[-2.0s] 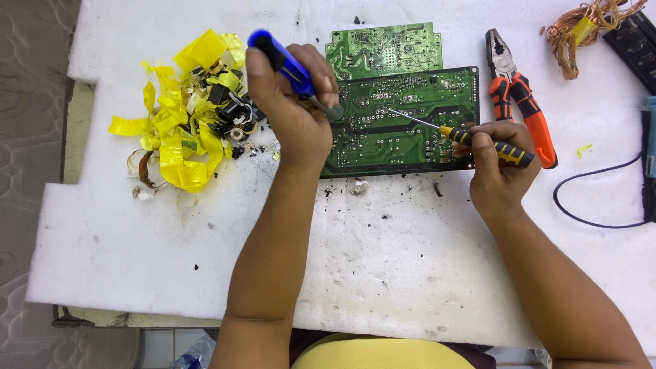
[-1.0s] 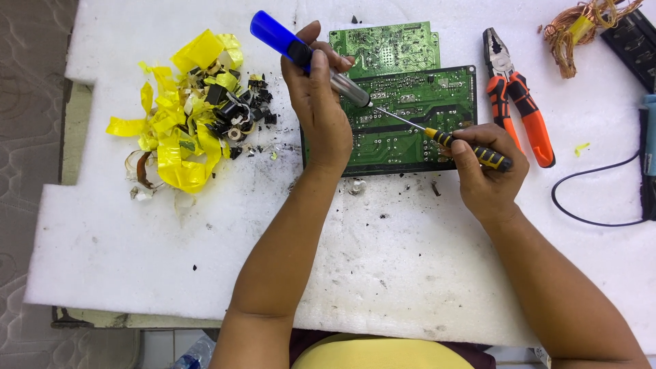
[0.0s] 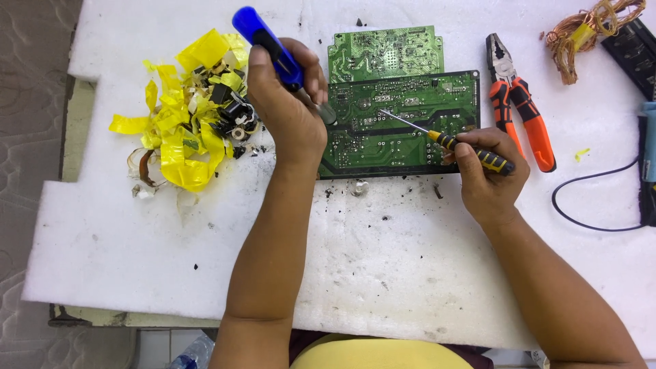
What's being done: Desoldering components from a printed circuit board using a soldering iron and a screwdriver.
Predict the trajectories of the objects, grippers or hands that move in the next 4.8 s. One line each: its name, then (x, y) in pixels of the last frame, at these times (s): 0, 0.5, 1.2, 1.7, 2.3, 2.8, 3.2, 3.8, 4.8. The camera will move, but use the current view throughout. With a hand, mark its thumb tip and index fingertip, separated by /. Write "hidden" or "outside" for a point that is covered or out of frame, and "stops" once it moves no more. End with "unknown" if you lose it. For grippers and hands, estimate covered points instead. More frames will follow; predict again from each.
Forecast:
blue and silver desoldering pump: (289, 72) (272, 58) (306, 60) (343, 56) (281, 66) (295, 65) (318, 62) (327, 60) (291, 59)
black and yellow screwdriver: (447, 141) (433, 142) (435, 141) (437, 141) (436, 141) (431, 148) (440, 145) (454, 130) (429, 143)
left hand: (267, 49)/(308, 62) (256, 49)/(265, 22) (311, 57)/(308, 31) (357, 59)/(354, 26) (261, 43)/(280, 16) (281, 51)/(289, 24) (320, 53)/(327, 27) (321, 53)/(346, 36) (294, 50)/(276, 16)
right hand: (462, 144)/(462, 139) (439, 154)/(449, 143) (445, 149)/(451, 142) (446, 149)/(453, 140) (445, 149)/(454, 140) (442, 155)/(448, 148) (455, 149)/(458, 145) (465, 138)/(473, 131) (437, 152)/(446, 145)

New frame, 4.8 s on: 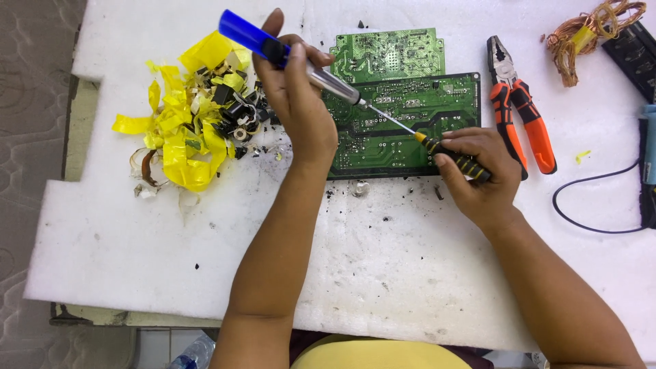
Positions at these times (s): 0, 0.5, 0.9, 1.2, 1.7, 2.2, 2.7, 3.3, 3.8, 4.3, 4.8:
blue and silver desoldering pump: (293, 59) (318, 66) (327, 71) (335, 71) (338, 62) (287, 66) (318, 68) (354, 72) (340, 66) (294, 63) (293, 59)
black and yellow screwdriver: (430, 145) (465, 130) (466, 131) (459, 136) (451, 140) (442, 144) (440, 144) (439, 144) (439, 145) (437, 145) (454, 137)
left hand: (296, 51)/(278, 17) (331, 63)/(311, 27) (342, 69)/(317, 33) (350, 70)/(326, 33) (355, 59)/(334, 21) (269, 42)/(294, 11) (306, 61)/(309, 26) (373, 72)/(356, 26) (344, 71)/(362, 42) (285, 42)/(279, 9) (281, 48)/(279, 13)
right hand: (438, 154)/(447, 146) (478, 135)/(484, 137) (479, 136)/(485, 140) (469, 141)/(477, 145) (460, 145)/(470, 146) (450, 152)/(462, 152) (448, 153)/(459, 152) (447, 152)/(458, 151) (447, 153)/(458, 152) (444, 153)/(454, 152) (465, 142)/(475, 143)

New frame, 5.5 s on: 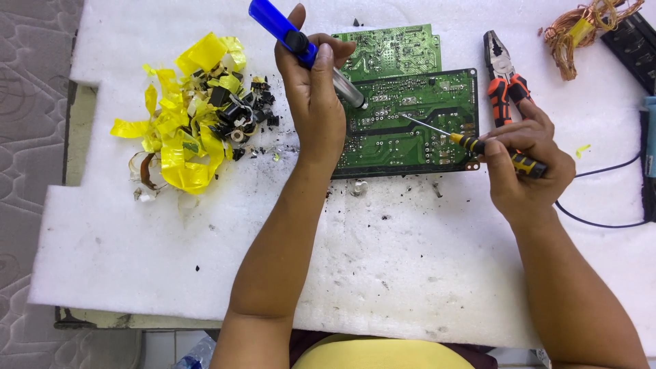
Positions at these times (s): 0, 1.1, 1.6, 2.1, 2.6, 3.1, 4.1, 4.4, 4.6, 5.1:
blue and silver desoldering pump: (310, 57) (339, 63) (353, 71) (367, 75) (319, 85) (328, 70) (400, 97) (414, 94) (380, 83) (311, 72)
black and yellow screwdriver: (472, 145) (495, 136) (503, 126) (491, 137) (461, 163) (476, 161) (509, 164) (506, 160) (496, 158) (480, 166)
left hand: (323, 50)/(302, 15) (356, 62)/(341, 25) (372, 70)/(355, 31) (383, 76)/(375, 37) (281, 62)/(345, 94) (327, 56)/(334, 19) (422, 99)/(418, 67) (434, 104)/(439, 67) (392, 87)/(411, 64) (297, 45)/(314, 15)
right hand: (491, 138)/(496, 153) (528, 126)/(524, 134) (534, 116)/(530, 124) (515, 132)/(515, 139) (484, 157)/(480, 167) (495, 156)/(499, 169) (545, 149)/(546, 165) (537, 150)/(541, 162) (525, 153)/(534, 162) (502, 164)/(510, 172)

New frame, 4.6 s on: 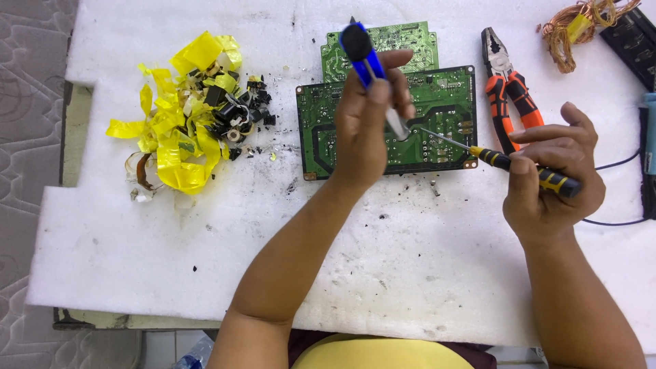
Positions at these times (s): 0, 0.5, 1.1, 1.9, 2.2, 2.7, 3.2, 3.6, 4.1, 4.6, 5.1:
blue and silver desoldering pump: (375, 82) (305, 71) (325, 68) (364, 64) (349, 63) (338, 77) (376, 89) (390, 93) (388, 90) (298, 73) (289, 58)
black and yellow screwdriver: (493, 158) (476, 166) (429, 176) (446, 163) (460, 156) (502, 158) (488, 159) (487, 159) (486, 159) (445, 152) (432, 155)
left hand: (388, 86)/(407, 63) (291, 44)/(308, 14) (320, 55)/(319, 21) (381, 69)/(378, 29) (372, 62)/(374, 38) (337, 56)/(362, 33) (377, 89)/(392, 55) (405, 96)/(410, 60) (407, 96)/(404, 52) (286, 45)/(305, 14) (288, 41)/(290, 12)
right hand: (522, 153)/(531, 162) (499, 163)/(507, 172) (434, 186)/(446, 179) (455, 171)/(464, 167) (473, 165)/(479, 161) (535, 151)/(536, 160) (510, 155)/(518, 165) (507, 154)/(517, 164) (506, 156)/(515, 163) (447, 174)/(467, 159) (434, 176)/(451, 165)

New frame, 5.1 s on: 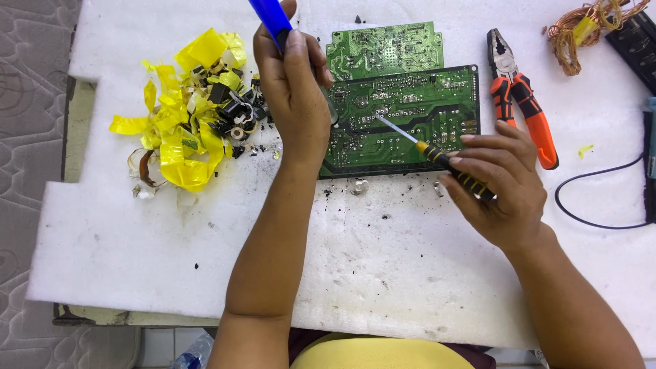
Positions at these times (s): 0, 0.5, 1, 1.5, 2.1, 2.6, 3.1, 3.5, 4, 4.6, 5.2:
blue and silver desoldering pump: (294, 56) (296, 60) (280, 99) (287, 100) (239, 122) (235, 109) (254, 107) (271, 104) (270, 100) (236, 109) (229, 110)
black and yellow screwdriver: (436, 156) (425, 162) (411, 165) (415, 159) (408, 172) (401, 173) (399, 169) (401, 168) (413, 161) (449, 173) (442, 175)
left hand: (294, 40)/(296, 10) (308, 49)/(295, 13) (297, 90)/(265, 57) (303, 95)/(284, 62) (169, 119)/(261, 131) (219, 95)/(202, 61) (243, 100)/(240, 66) (275, 104)/(273, 68) (285, 97)/(270, 63) (219, 87)/(207, 51) (211, 91)/(215, 62)
right hand: (438, 176)/(455, 165) (430, 179)/(444, 167) (417, 187)/(426, 173) (425, 181)/(431, 169) (417, 188)/(427, 180) (411, 194)/(418, 180) (411, 187)/(414, 176) (412, 188)/(415, 175) (425, 179)/(435, 166) (483, 142)/(484, 162) (479, 154)/(480, 166)

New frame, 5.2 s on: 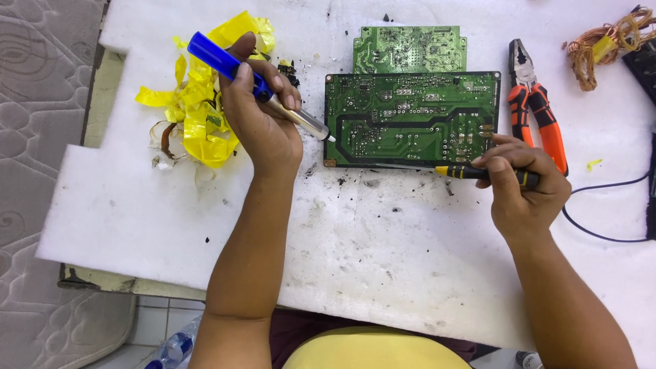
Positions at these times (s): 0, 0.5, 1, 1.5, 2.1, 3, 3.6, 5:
blue and silver desoldering pump: (261, 88) (306, 92) (303, 92) (321, 96) (359, 115) (381, 123) (282, 99) (361, 98)
black and yellow screwdriver: (458, 172) (529, 176) (527, 182) (516, 158) (502, 160) (503, 160) (461, 153) (504, 136)
left hand: (247, 68)/(254, 41) (316, 84)/(312, 53) (312, 85)/(307, 55) (334, 95)/(320, 59) (373, 118)/(364, 82) (396, 126)/(388, 86) (252, 65)/(289, 44) (376, 103)/(370, 61)
right hand: (497, 155)/(496, 166) (583, 140)/(569, 167) (567, 141)/(569, 178) (578, 130)/(565, 149) (558, 130)/(548, 150) (559, 132)/(543, 149) (496, 143)/(499, 153) (532, 130)/(543, 136)

